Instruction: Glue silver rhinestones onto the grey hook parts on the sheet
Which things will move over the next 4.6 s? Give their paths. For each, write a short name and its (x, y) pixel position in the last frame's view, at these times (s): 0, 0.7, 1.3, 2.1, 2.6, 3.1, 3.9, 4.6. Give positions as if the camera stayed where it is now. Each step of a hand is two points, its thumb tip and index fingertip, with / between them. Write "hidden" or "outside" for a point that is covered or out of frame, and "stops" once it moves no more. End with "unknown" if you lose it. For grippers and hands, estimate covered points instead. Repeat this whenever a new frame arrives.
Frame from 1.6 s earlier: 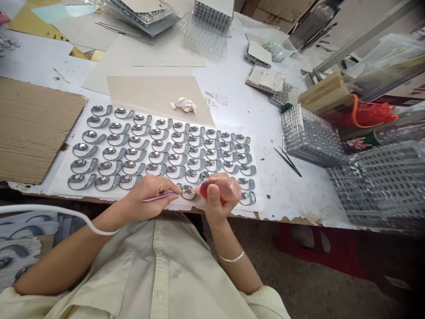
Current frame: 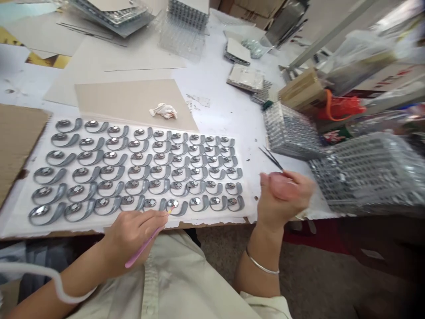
red-orange glue squeeze bottle: (282, 187) (257, 181) (257, 181) (257, 181) (257, 181) (257, 181) (257, 181) (257, 145)
pink rhinestone picker pen: (146, 243) (147, 247) (151, 244) (152, 241) (152, 244) (150, 253) (159, 226) (172, 222)
thin stained cotton swab: hidden hidden (259, 151) (182, 195) (204, 187) (252, 142) (249, 149) (249, 149)
left hand: (154, 224)/(168, 220) (154, 225)/(169, 223) (151, 229)/(169, 222) (151, 228)/(167, 221) (152, 227)/(167, 221) (158, 228)/(170, 225) (159, 211)/(173, 205) (170, 207)/(182, 203)
right hand: (260, 173)/(279, 169) (280, 161)/(276, 153) (264, 126)/(262, 133) (190, 198)/(186, 201) (216, 191)/(208, 191) (256, 145)/(250, 145) (266, 182)/(259, 171) (240, 145)/(238, 133)

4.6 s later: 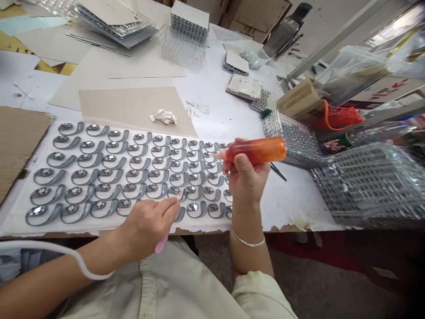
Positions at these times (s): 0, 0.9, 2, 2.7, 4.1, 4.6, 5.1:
red-orange glue squeeze bottle: (254, 152) (254, 153) (239, 153) (243, 157) (285, 158) (264, 158) (265, 159)
pink rhinestone picker pen: (168, 227) (155, 233) (153, 229) (178, 226) (208, 231) (170, 237) (175, 238)
left hand: (167, 212)/(179, 208) (154, 215)/(167, 209) (155, 214)/(166, 207) (180, 210)/(188, 207) (207, 217)/(217, 212) (171, 220)/(184, 212) (173, 219)/(185, 211)
right hand: (238, 151)/(237, 140) (238, 151)/(237, 143) (237, 151)/(222, 148) (252, 147)/(225, 153) (302, 143)/(262, 149) (262, 151)/(242, 149) (262, 151)/(244, 149)

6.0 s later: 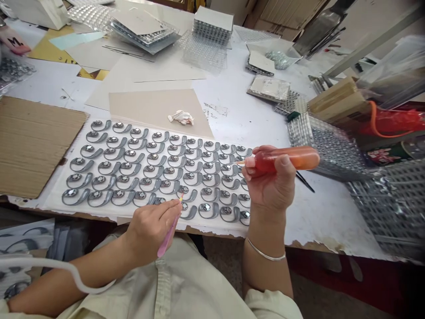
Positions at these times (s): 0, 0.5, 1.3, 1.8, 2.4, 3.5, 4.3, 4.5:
red-orange glue squeeze bottle: (282, 160) (237, 174) (204, 177) (204, 177) (204, 177) (205, 176) (208, 178) (210, 181)
right hand: (281, 154)/(261, 150) (230, 169)/(230, 164) (195, 169)/(195, 180) (194, 170)/(194, 180) (194, 168)/(194, 181) (197, 168)/(195, 180) (199, 170)/(198, 181) (199, 172)/(200, 181)

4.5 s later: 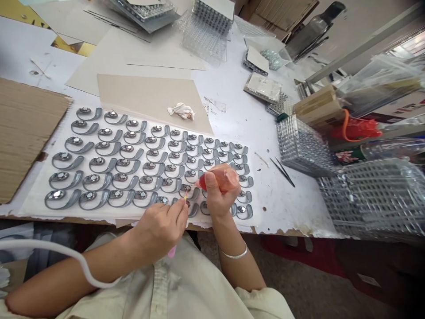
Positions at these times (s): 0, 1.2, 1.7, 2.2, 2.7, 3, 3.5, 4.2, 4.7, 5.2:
red-orange glue squeeze bottle: (218, 181) (220, 190) (220, 189) (220, 191) (219, 191) (218, 191) (216, 190) (278, 145) (249, 145) (243, 155)
pink rhinestone picker pen: (177, 230) (170, 219) (168, 213) (165, 203) (163, 200) (163, 199) (162, 198) (160, 185) (177, 181) (181, 199)
left hand: (180, 212)/(187, 207) (174, 205)/(184, 203) (174, 202)/(184, 201) (174, 197)/(182, 197) (174, 196)/(181, 195) (175, 196)/(180, 195) (176, 196)/(181, 195) (181, 186)/(186, 186) (188, 174)/(198, 172) (181, 189)/(196, 184)
right hand: (207, 172)/(207, 181) (203, 183)/(206, 188) (204, 182)/(207, 188) (204, 184)/(207, 191) (204, 184)/(206, 191) (202, 184)/(203, 189) (201, 185)/(201, 187) (293, 128)/(263, 136) (250, 135)/(243, 140) (238, 148)/(231, 150)

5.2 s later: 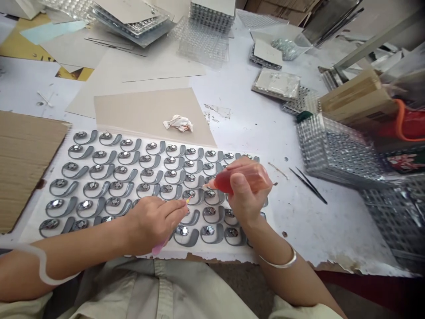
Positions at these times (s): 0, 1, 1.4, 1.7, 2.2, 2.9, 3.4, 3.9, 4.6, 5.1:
red-orange glue squeeze bottle: (240, 180) (214, 184) (214, 184) (213, 184) (217, 183) (215, 184) (217, 186) (218, 189) (218, 193) (218, 194)
right hand: (233, 173)/(228, 173) (199, 181)/(202, 186) (199, 181)/(202, 186) (198, 182)/(201, 188) (203, 179)/(203, 184) (201, 180)/(201, 186) (201, 182)/(205, 188) (199, 186)/(205, 191) (200, 189)/(205, 194) (199, 190)/(205, 194)

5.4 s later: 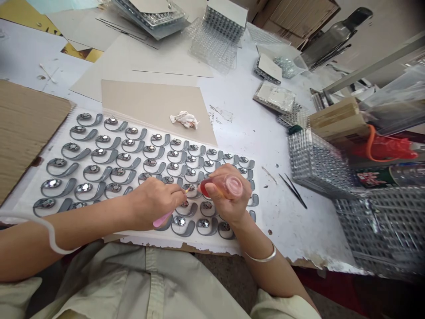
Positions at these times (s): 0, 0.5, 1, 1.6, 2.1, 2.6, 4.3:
red-orange glue squeeze bottle: (222, 186) (222, 186) (222, 187) (223, 186) (222, 186) (260, 180) hidden
pink rhinestone picker pen: (168, 213) (167, 211) (167, 207) (167, 205) (167, 205) (168, 204) outside
left hand: (172, 201)/(183, 199) (173, 200)/(181, 199) (176, 198)/(183, 199) (178, 196)/(183, 198) (178, 197)/(182, 198) (179, 198)/(185, 197) (46, 143)/(40, 142)
right hand: (205, 182)/(210, 185) (205, 182)/(209, 186) (205, 184)/(209, 186) (207, 183)/(210, 185) (205, 182)/(208, 185) (265, 170)/(254, 177) unknown

